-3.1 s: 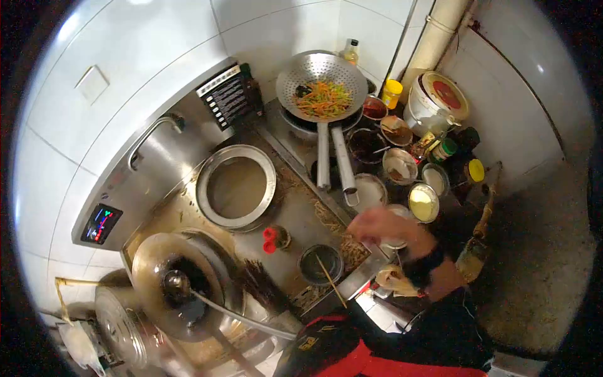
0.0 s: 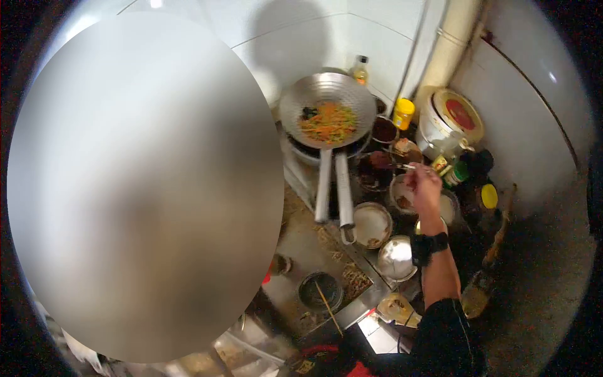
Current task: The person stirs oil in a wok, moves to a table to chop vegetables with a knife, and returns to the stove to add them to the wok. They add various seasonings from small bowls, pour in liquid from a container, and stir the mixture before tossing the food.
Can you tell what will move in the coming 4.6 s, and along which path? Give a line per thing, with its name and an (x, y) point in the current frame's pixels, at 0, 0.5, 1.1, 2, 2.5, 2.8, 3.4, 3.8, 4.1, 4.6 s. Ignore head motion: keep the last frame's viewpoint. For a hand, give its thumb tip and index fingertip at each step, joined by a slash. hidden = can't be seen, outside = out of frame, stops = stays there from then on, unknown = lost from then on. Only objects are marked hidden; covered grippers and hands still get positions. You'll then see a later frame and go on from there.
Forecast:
long steel ladle: (212, 321) (212, 321) (212, 321) (212, 321) (216, 322) (215, 321) (219, 342) (220, 338) (218, 325) (215, 334)
small metal sauce spoon: hidden (192, 282) (179, 300) (394, 163) hidden hidden hidden hidden hidden hidden

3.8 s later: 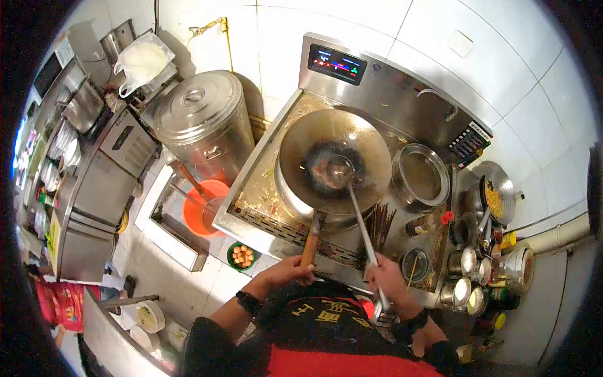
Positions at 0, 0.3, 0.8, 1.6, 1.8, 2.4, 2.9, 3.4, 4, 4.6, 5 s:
long steel ladle: (361, 217) (359, 209) (352, 210) (356, 205) (348, 213) (358, 209) (370, 213) (422, 209) (426, 209) (398, 220) (398, 221)
left hand: (313, 267)/(313, 267) (313, 269)/(311, 271) (309, 267)/(304, 270) (308, 260)/(304, 261) (307, 259)/(303, 260) (308, 260)/(304, 262) (297, 256)/(293, 258) (298, 255)/(294, 257) (296, 255)/(293, 258) (290, 252)/(288, 250) (325, 262)/(329, 242)
right hand: (372, 261)/(369, 256) (368, 255)/(374, 237) (367, 261)/(372, 243) (365, 254)/(372, 237) (373, 267)/(376, 250) (367, 257)/(375, 238) (379, 265)/(387, 245) (413, 239)/(417, 230) (431, 221)/(428, 226) (427, 262)/(410, 255) (413, 287)/(409, 269)

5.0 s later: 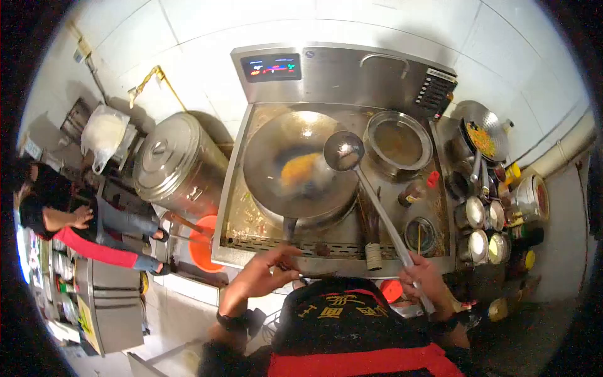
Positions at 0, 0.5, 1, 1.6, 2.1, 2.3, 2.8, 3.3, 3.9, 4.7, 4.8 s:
long steel ladle: (376, 203) (407, 187) (424, 140) (435, 238) (468, 221) (486, 229) (490, 230) (491, 223) (483, 219) (500, 216) (501, 214)
small metal seasoning spoon: hidden hidden (482, 250) (478, 213) (497, 223) (512, 244) (503, 253) (480, 246) stops
left hand: (298, 275)/(298, 253) (410, 242)/(411, 235) (394, 233)/(390, 221) (415, 261)/(410, 256) (455, 247)/(451, 242) (473, 250)/(466, 248) (479, 251)/(473, 248) (482, 244)/(474, 243) (469, 245)/(464, 240) (495, 232)/(489, 233) (494, 232)/(489, 234)
right hand: (408, 269)/(400, 251) (418, 257)/(418, 240) (483, 255)/(479, 255) (480, 217)/(478, 216) (509, 237)/(504, 237) (516, 250)/(513, 251) (509, 268)/(506, 266) (489, 251)/(487, 251) (503, 219)/(503, 219) (503, 221)/(502, 219) (498, 222)/(497, 223)

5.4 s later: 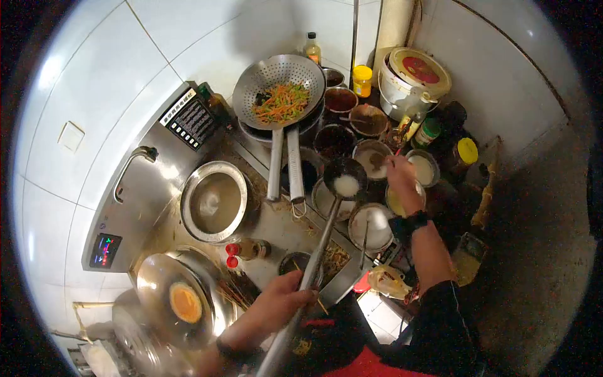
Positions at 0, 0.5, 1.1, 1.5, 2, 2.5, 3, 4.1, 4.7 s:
long steel ladle: (323, 241) (311, 238) (310, 239) (316, 238) (307, 238) (314, 236) (307, 235) (224, 225) (181, 352)
small metal seasoning spoon: (382, 163) (380, 163) (374, 167) (382, 163) (377, 169) (377, 163) (367, 162) hidden hidden
clear bottle with yellow label: (413, 125) (413, 125) (413, 125) (413, 125) (413, 125) (413, 125) (413, 125) (414, 120) (431, 75)
left hand: (317, 292)/(318, 289) (309, 290)/(308, 287) (309, 294)/(309, 290) (316, 294)/(313, 290) (306, 293)/(305, 291) (312, 289)/(311, 287) (307, 286)/(305, 285) (209, 351)/(217, 328) (209, 372)/(204, 372)
right hand: (388, 160)/(391, 154) (404, 161)/(400, 161) (391, 162)/(388, 164) (395, 158)/(398, 157) (393, 164)/(391, 166) (382, 161)/(385, 156) (393, 159)/(390, 158) (424, 107)/(421, 102) (451, 52)/(454, 40)

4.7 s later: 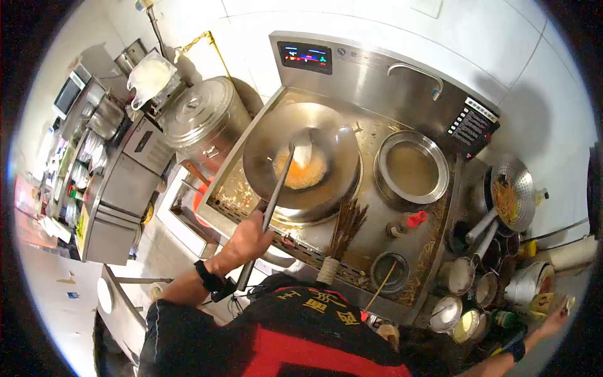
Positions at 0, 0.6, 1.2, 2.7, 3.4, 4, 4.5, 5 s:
long steel ladle: (278, 191) (255, 215) (237, 219) (246, 226) (268, 196) (283, 195) stops
clear bottle with yellow label: (546, 303) (345, 231) (314, 214) (318, 216) (464, 318) (531, 313) hidden hidden
left hand: (270, 233)/(262, 224) (214, 244)/(218, 247) (197, 243)/(198, 246) (209, 242)/(210, 245) (250, 242)/(260, 231) (299, 227)/(303, 211) (444, 338)/(484, 320) (262, 230)/(271, 209)

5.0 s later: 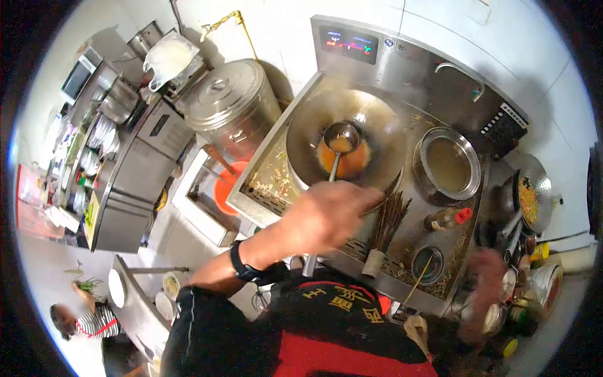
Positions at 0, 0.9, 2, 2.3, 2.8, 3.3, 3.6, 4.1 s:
long steel ladle: (333, 176) (334, 197) (372, 195) (362, 192) stops
steel bowl of white starch slurry: (497, 322) (497, 322) (497, 322) (497, 322) (494, 321) (506, 325) (517, 323) (346, 230)
left hand: (356, 226)/(372, 203) (296, 237)/(296, 236) (294, 239)/(296, 246) (296, 244)/(295, 245) (295, 236)/(289, 237) (303, 234)/(301, 213) (321, 231)/(325, 213) (315, 245)/(320, 237)
right hand: (482, 276)/(480, 260) (329, 244)/(330, 247) (385, 256)/(393, 247) (509, 314)/(509, 312) (487, 330)/(482, 333) (504, 334)/(500, 334) (505, 341)/(504, 337) (365, 261)/(363, 256)

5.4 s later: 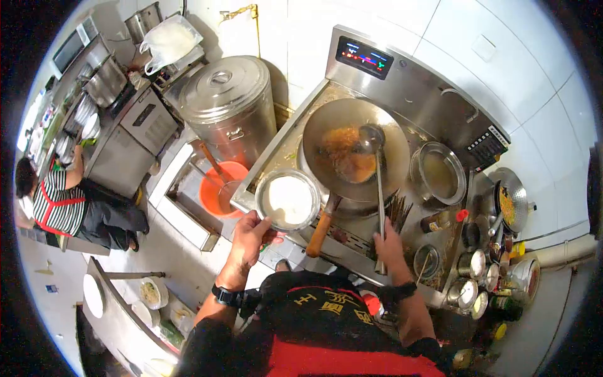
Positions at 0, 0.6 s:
long steel ladle: (380, 184) (430, 203)
right hand: (379, 237)/(382, 223) (416, 244)/(429, 230)

